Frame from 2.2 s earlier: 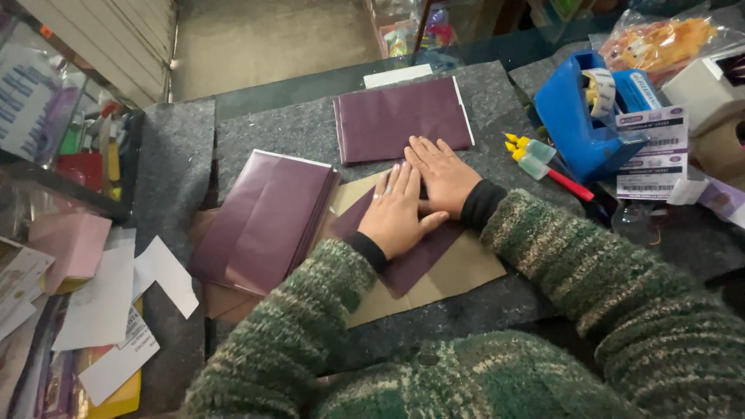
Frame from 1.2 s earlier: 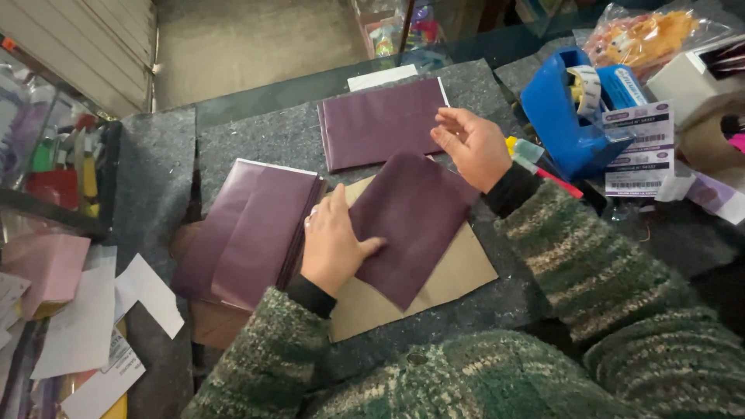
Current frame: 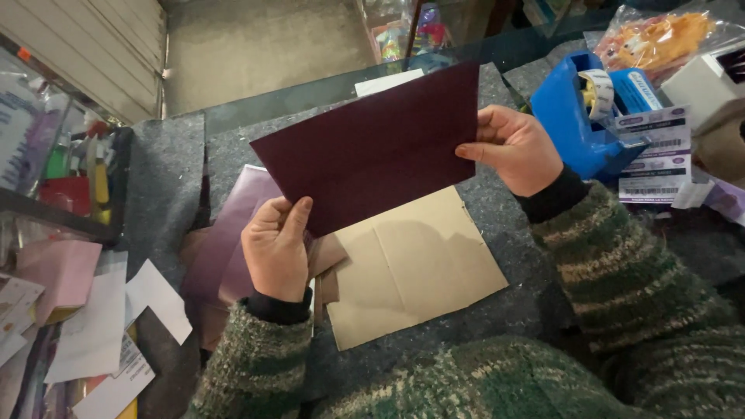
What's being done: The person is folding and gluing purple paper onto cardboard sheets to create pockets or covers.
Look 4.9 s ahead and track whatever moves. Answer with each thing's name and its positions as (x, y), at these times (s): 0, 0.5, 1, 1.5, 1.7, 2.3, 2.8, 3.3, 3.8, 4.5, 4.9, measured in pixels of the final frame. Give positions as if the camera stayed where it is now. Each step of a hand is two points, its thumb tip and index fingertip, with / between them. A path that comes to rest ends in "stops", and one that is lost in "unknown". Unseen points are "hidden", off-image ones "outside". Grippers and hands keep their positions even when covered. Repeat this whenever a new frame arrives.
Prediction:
purple paper envelope: (372, 149) (371, 154) (383, 155) (416, 104) (428, 59) (399, 130) stops
purple paper envelope: (239, 230) (239, 230) (239, 230) (239, 230) (239, 230) (239, 230) (252, 238) (265, 233) (295, 244) (400, 252) (400, 251)
left hand: (306, 201)/(308, 198) (304, 198)/(311, 201) (308, 197)/(316, 184) (343, 217)/(342, 212) (378, 241)/(366, 245) (384, 251)/(373, 253) (294, 219)/(273, 207) (309, 246)/(264, 230) (306, 238)/(279, 214) (393, 245)/(381, 215) (386, 283)/(372, 252)
right hand: (465, 149)/(460, 131) (462, 149)/(456, 142) (466, 138)/(461, 143) (493, 108)/(490, 112) (494, 68)/(495, 74) (450, 122)/(464, 117) (438, 137)/(455, 120) (443, 158)/(456, 143) (498, 139)/(508, 127) (552, 133)/(556, 132) (541, 153)/(548, 139)

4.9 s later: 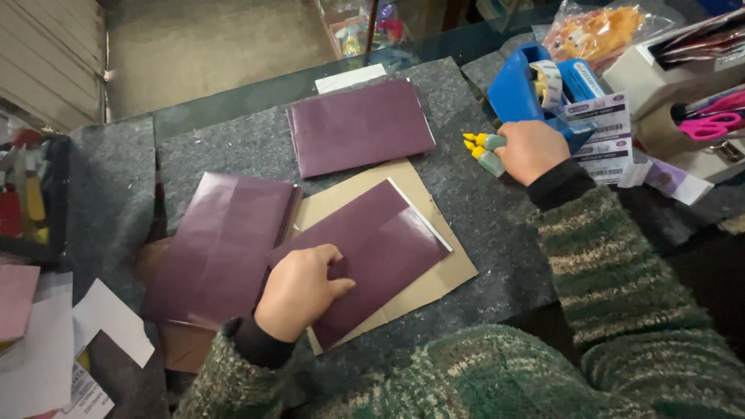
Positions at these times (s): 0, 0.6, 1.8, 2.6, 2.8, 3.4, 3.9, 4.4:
purple paper envelope: (361, 258) (347, 255) (350, 255) (345, 256) stops
small glue bottle with yellow nozzle: (490, 142) (450, 152) (401, 176) (399, 165) (402, 163) (398, 168) (400, 164) (403, 163)
left hand: (352, 290)/(336, 259) (361, 301)/(339, 259) (357, 313)/(359, 297) stops
right hand: (497, 150)/(503, 137) (463, 149)/(451, 146) (397, 172)/(405, 172) (393, 164)/(404, 160) (396, 164)/(408, 161) (393, 165)/(403, 164) (394, 160)/(406, 161) (395, 164)/(408, 160)

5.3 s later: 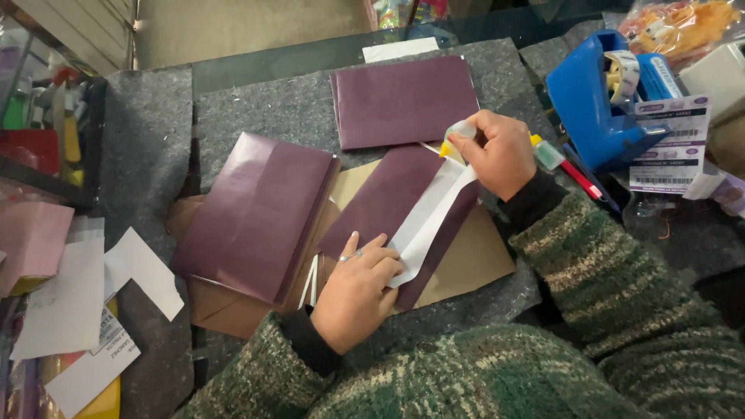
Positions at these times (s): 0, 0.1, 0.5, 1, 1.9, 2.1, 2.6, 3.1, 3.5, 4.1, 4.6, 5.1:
small glue bottle with yellow nozzle: (459, 135) (457, 133) (455, 140) (456, 141) (445, 161) (449, 159) (440, 162) (441, 157) (441, 157) (441, 155) (452, 150) (454, 145)
right hand: (451, 135)/(460, 134) (451, 135)/(461, 130) (447, 148)/(458, 138) (448, 144)/(461, 139) (439, 171)/(443, 156) (442, 164)/(450, 156) (433, 170)/(440, 157) (432, 173)/(440, 154) (430, 174)/(442, 154) (434, 170)/(441, 153) (443, 155)/(451, 147) (444, 152)/(456, 140)

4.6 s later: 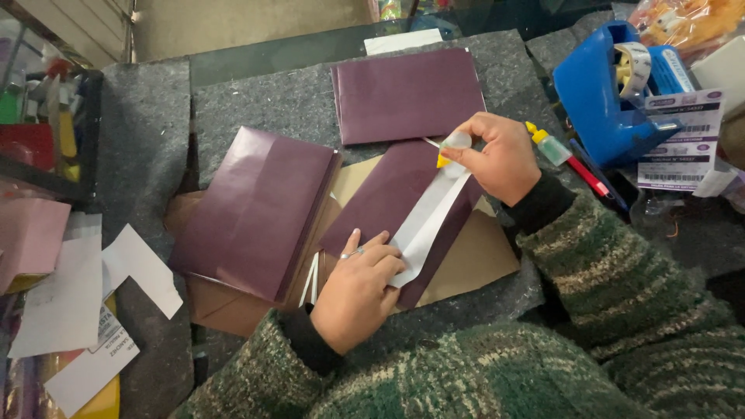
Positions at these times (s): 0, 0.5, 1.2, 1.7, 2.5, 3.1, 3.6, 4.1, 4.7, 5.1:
small glue bottle with yellow nozzle: (454, 145) (456, 140) (458, 138) (459, 135) (449, 151) (442, 157) (441, 160) (450, 150) (458, 137) (462, 134)
right hand: (444, 151)/(453, 142) (446, 147)/(457, 135) (448, 147)/(460, 138) (450, 144)/(462, 131) (439, 156)/(448, 148) (434, 167)/(443, 153) (433, 170)/(440, 158) (439, 155)/(449, 148) (449, 143)/(464, 135) (451, 143)/(462, 131)

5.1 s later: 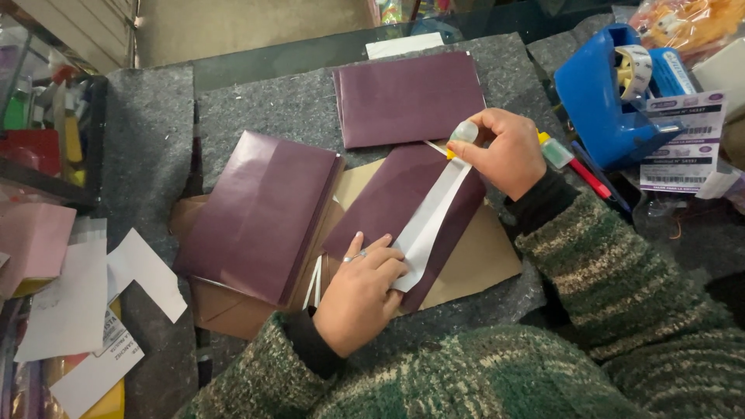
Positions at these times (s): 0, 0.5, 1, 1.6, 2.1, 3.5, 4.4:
small glue bottle with yellow nozzle: (462, 136) (461, 137) (445, 158) (458, 141) (454, 148) (415, 189) (420, 187)
right hand: (452, 145)/(463, 133) (451, 144)/(463, 136) (436, 166)/(445, 155) (450, 145)/(461, 138) (445, 155)/(454, 145) (408, 198)/(413, 187) (413, 195)/(419, 186)

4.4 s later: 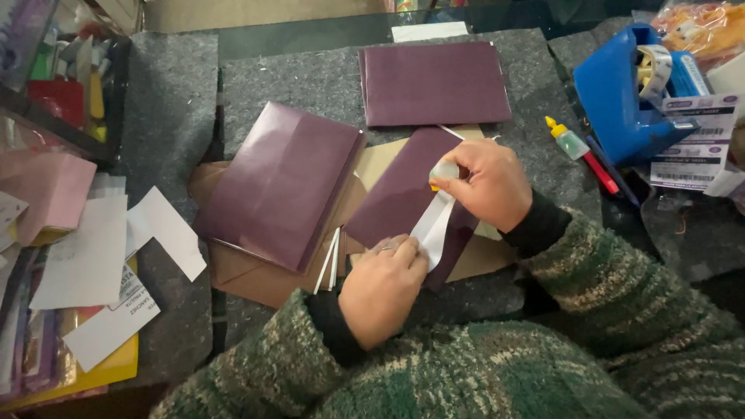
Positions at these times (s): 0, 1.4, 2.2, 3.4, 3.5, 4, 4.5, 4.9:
purple paper envelope: (421, 207) (429, 205) (421, 206) (430, 202) (433, 204) (430, 207) (440, 208) (443, 206)
small glue bottle with yellow nozzle: (443, 173) (405, 232) (459, 171) (526, 114) (533, 106) (455, 145) (439, 168) (546, 99)
left hand: (414, 273)/(417, 258) (425, 313)/(416, 254) (424, 315)/(424, 254) (464, 332)/(458, 257) (466, 325)/(456, 257) (447, 246)/(402, 188) (449, 250)/(399, 189) (449, 250)/(393, 186)
right hand: (435, 181)/(442, 173) (399, 242)/(404, 227) (456, 178)/(456, 164) (552, 112)/(537, 113) (554, 112)/(541, 111) (461, 157)/(450, 150) (452, 166)/(436, 161) (544, 111)/(543, 106)

